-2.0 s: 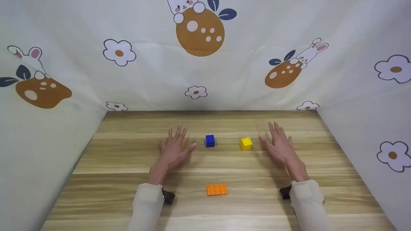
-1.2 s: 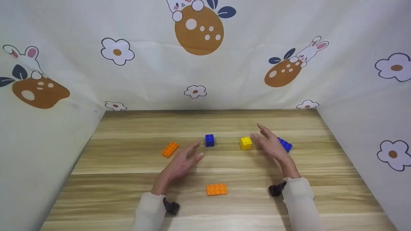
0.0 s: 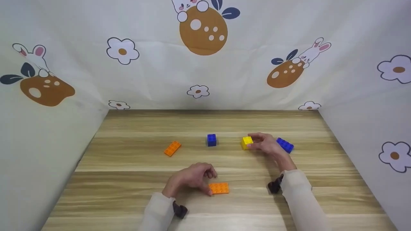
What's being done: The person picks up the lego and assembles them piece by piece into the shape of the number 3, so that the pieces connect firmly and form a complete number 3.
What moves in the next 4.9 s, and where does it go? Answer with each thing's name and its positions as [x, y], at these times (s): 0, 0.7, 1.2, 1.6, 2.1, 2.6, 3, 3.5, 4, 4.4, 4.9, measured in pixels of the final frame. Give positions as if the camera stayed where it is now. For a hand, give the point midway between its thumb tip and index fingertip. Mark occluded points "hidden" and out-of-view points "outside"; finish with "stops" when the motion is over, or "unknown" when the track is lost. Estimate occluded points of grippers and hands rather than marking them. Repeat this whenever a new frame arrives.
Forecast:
flat orange lego plate: [218, 188] [220, 184] [220, 181] [220, 178] [218, 177] stops
yellow square lego brick: [247, 142] [244, 146] [240, 152] [232, 162] [227, 171] stops
left hand: [212, 187] [212, 186] [213, 183] [213, 181] [214, 179] stops
right hand: [245, 142] [242, 147] [238, 154] [230, 164] [225, 173] [224, 175] [225, 177] [225, 178] [225, 177] [232, 165] [274, 133]

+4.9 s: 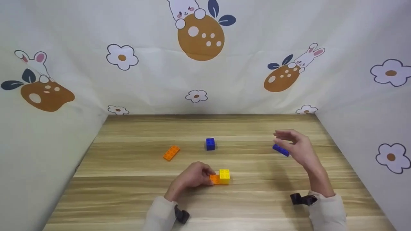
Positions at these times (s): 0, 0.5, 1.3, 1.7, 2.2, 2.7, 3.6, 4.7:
long blue lego brick: [281, 150] [281, 150] [281, 150] [282, 148] [281, 146] [276, 145] [255, 149] [221, 171]
right hand: [272, 137] [291, 136] [286, 145] [282, 152] [282, 150] [276, 149] [256, 153] [224, 174]

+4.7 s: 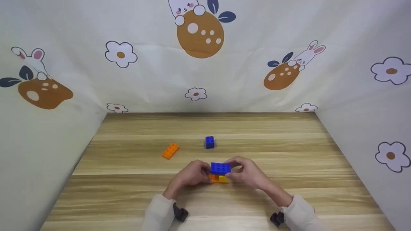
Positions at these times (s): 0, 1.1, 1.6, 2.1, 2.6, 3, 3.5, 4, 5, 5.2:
flat orange lego plate: [171, 151] [171, 151] [171, 151] [171, 151] [171, 151] [171, 151] [171, 151] [170, 150] [177, 149] [184, 151]
left hand: [210, 181] [210, 181] [210, 181] [209, 181] [206, 178] [185, 157] [165, 154] [167, 156] [171, 155] [177, 155]

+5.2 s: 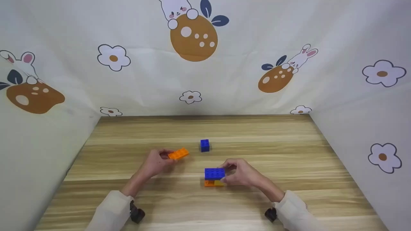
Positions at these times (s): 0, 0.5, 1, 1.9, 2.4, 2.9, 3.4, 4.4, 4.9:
blue square lego brick: [205, 146] [205, 146] [205, 146] [205, 146] [205, 146] [205, 145] [208, 143] [218, 161] [220, 166]
flat orange lego plate: [179, 155] [191, 155] [185, 156] [187, 161] stops
left hand: [172, 159] [184, 160] [178, 160] [185, 156] [200, 146] [203, 146] [206, 143] [215, 160] [218, 167]

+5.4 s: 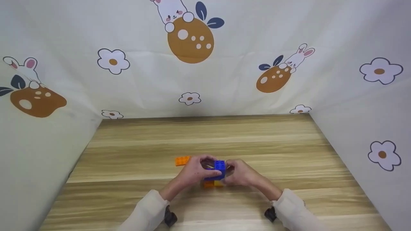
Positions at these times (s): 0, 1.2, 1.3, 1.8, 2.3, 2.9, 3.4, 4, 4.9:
flat orange lego plate: [184, 160] [184, 160] [184, 160] [184, 160] [184, 160] [182, 160] [183, 159] [188, 155] [205, 156]
left hand: [218, 168] [216, 171] [216, 171] [198, 159] [182, 158] [181, 162] [180, 162] [186, 159] [203, 160]

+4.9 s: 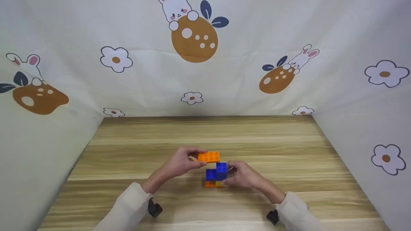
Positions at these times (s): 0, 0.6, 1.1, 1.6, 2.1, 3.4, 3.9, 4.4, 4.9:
flat orange lego plate: [211, 185] [212, 185] [212, 185] [211, 185] [211, 184] [214, 183] [216, 175] [218, 162] [224, 160]
yellow square lego brick: [219, 184] [219, 184] [219, 183] [219, 183] [219, 183] [221, 180] [223, 169] [225, 156] [229, 153]
long blue lego brick: [215, 176] [216, 177] [216, 178] [215, 178] [215, 177] [217, 172] [218, 159] [222, 145] [224, 144]
blue square lego brick: [221, 169] [222, 171] [222, 173] [221, 173] [222, 173] [222, 167] [224, 152] [228, 138] [229, 135]
flat orange lego plate: [209, 157] [214, 164] [216, 165] [217, 165] [216, 165] [217, 158] [218, 143] [223, 129] [224, 128]
left hand: [205, 160] [211, 167] [214, 167] [215, 167] [214, 168] [213, 160] [207, 146] [212, 141] [214, 148]
right hand: [220, 181] [219, 180] [218, 179] [218, 179] [218, 179] [219, 175] [220, 162] [224, 149] [229, 145]

